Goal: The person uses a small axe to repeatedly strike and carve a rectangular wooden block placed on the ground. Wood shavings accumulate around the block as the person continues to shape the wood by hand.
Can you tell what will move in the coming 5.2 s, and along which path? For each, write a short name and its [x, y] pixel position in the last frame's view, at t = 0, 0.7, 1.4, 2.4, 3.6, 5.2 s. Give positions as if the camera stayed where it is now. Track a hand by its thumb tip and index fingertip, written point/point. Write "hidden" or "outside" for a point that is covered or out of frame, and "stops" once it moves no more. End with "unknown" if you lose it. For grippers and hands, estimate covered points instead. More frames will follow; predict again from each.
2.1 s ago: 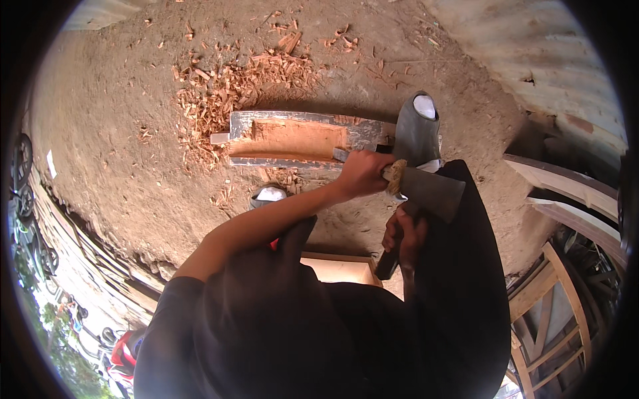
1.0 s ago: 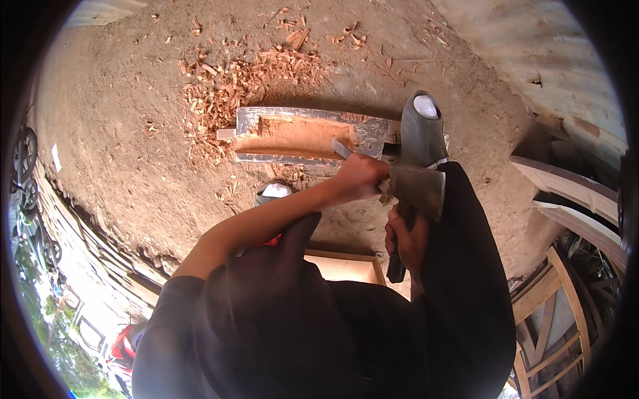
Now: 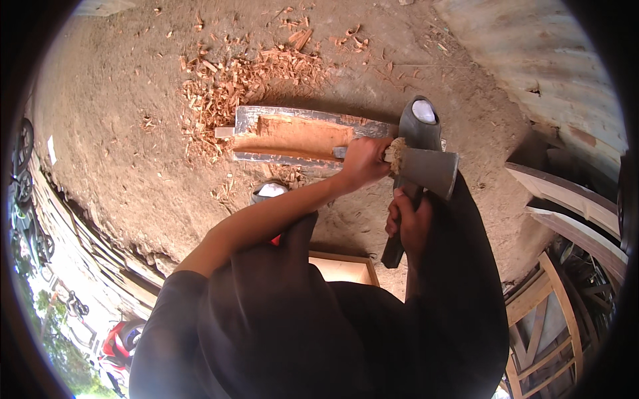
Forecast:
small axe with dark handle: [412, 191] [428, 194] [418, 197] [419, 197] [419, 199] [417, 194]
left hand: [391, 159]/[393, 150] [388, 164]/[389, 154] [388, 166]/[389, 159] [391, 174]/[390, 166] [387, 172]/[386, 164] [391, 177]/[390, 167]

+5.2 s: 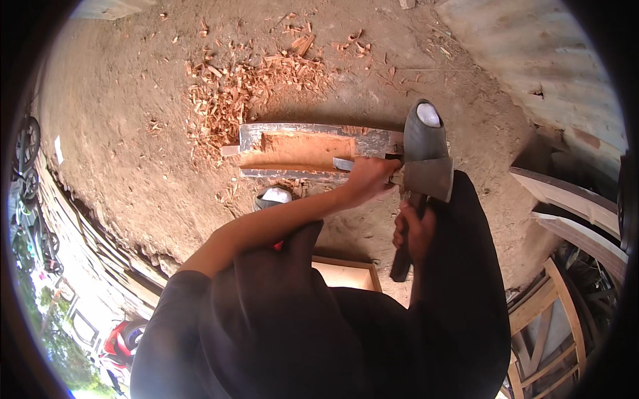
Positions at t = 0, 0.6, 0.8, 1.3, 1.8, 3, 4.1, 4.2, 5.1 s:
chisel with frayed wooden handle: [370, 172] [369, 175] [369, 175] [369, 176] [372, 172] [369, 167] [370, 169] [371, 166] [346, 171]
left hand: [394, 182]/[392, 172] [387, 185]/[393, 173] [388, 185]/[395, 173] [390, 187]/[394, 177] [391, 183]/[393, 169] [389, 174]/[391, 161] [391, 177]/[392, 165] [392, 178]/[391, 165] [372, 179]/[367, 172]
right hand: [402, 202]/[401, 206] [403, 198]/[398, 212] [403, 199]/[400, 209] [403, 204]/[399, 215] [408, 201]/[406, 206] [409, 196]/[407, 201] stops

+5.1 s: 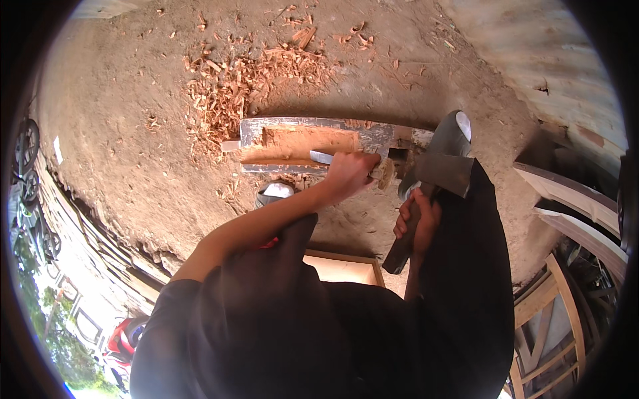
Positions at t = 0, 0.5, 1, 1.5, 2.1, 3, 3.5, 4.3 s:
small axe with dark handle: [426, 191] [410, 196] [404, 200] [401, 189] [414, 188] [401, 198] [390, 194] [413, 206]
chisel with frayed wooden handle: [349, 166] [223, 162] [224, 123] [274, 114] [367, 153] [237, 111] [233, 111] [369, 139]
hollowed rectangular wooden block: [332, 146] [338, 146] [345, 132] [352, 121] [352, 121] [341, 121] stops
left hand: [376, 174]/[371, 167] [265, 177]/[259, 110] [254, 150]/[267, 89] [308, 125]/[307, 105] [395, 150]/[383, 145] [259, 140]/[285, 82] [259, 137]/[287, 79] [390, 156]/[396, 142]
right hand: [417, 189]/[412, 201] [399, 197]/[398, 212] [392, 206]/[392, 217] [386, 194]/[385, 203] [400, 187]/[395, 195] [388, 200]/[386, 212] [377, 196]/[378, 207] [394, 206]/[392, 210]

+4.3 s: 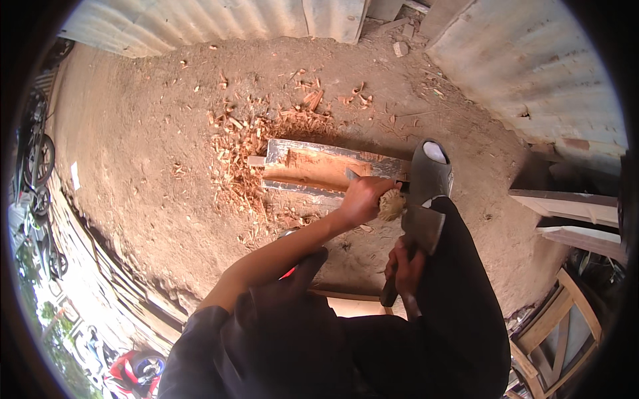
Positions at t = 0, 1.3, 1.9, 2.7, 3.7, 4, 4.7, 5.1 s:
small axe with dark handle: [412, 242] [412, 231] [405, 231] [403, 230] [400, 228] [412, 238] [421, 233] [418, 234]
chisel with frayed wooden handle: [370, 190] [311, 181] [330, 167] [321, 174] [344, 175] [378, 182] [386, 183] [384, 184]
left hand: [389, 202]/[394, 190] [329, 186]/[330, 171] [353, 160]/[349, 163] [329, 160]/[326, 175] [371, 170]/[359, 175] [394, 188]/[391, 179] [408, 196]/[407, 185] [406, 195]/[406, 185]
right hand: [396, 245]/[395, 248] [400, 235]/[399, 243] [391, 235]/[390, 244] [392, 236]/[393, 246] [387, 234]/[389, 244] [396, 239]/[396, 240] [401, 239]/[405, 238] [399, 235]/[403, 232]

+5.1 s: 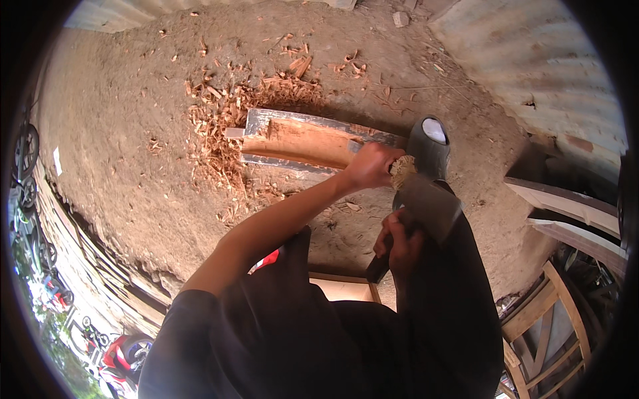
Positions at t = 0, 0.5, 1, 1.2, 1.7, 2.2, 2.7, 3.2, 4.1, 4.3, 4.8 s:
small axe with dark handle: [413, 219] [423, 218] [426, 212] [421, 203] [422, 207] [419, 208] [421, 204] [421, 201] [433, 207] [415, 200] [373, 250]
chisel with frayed wooden handle: [378, 161] [379, 159] [381, 158] [381, 160] [380, 160] [380, 160] [381, 160] [381, 160] [382, 159] [373, 155] [361, 162]
left hand: [402, 175]/[402, 164] [403, 172]/[406, 160] [398, 169]/[406, 161] [399, 170]/[406, 160] [395, 170]/[404, 160] [395, 170]/[403, 161] [399, 171]/[405, 162] [399, 171]/[404, 161] [399, 170]/[404, 163] [391, 168]/[397, 159] [371, 173]/[384, 163]
right hand: [393, 219]/[398, 216] [399, 215]/[401, 216] [404, 212]/[405, 213] [405, 204]/[405, 206] [402, 213]/[405, 212] [402, 208]/[403, 207] [408, 202]/[405, 207] [411, 200]/[407, 205] [415, 204]/[414, 206] [401, 204]/[400, 207] [367, 259]/[370, 254]

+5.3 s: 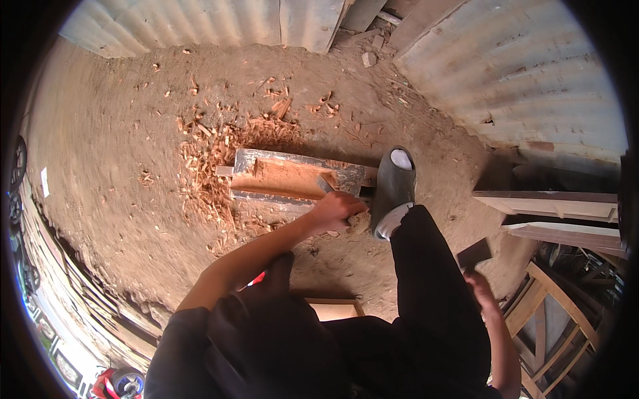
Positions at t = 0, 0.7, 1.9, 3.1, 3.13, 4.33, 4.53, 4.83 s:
small axe with dark handle: [471, 267] [424, 196] [406, 190] [423, 191] [425, 193] [407, 196] [423, 193] [426, 186]
chisel with frayed wooden handle: [339, 201] [350, 188] [351, 184] stops
left hand: [348, 215]/[362, 209] [360, 197]/[376, 181] [366, 190]/[375, 177] [366, 189]/[368, 180] stops
right hand: [466, 273]/[464, 274] [403, 202]/[409, 199] [396, 194]/[398, 184] [402, 199]/[403, 190] [401, 200]/[402, 191] [400, 200]/[401, 191] [400, 197]/[403, 188] [407, 197]/[407, 189]

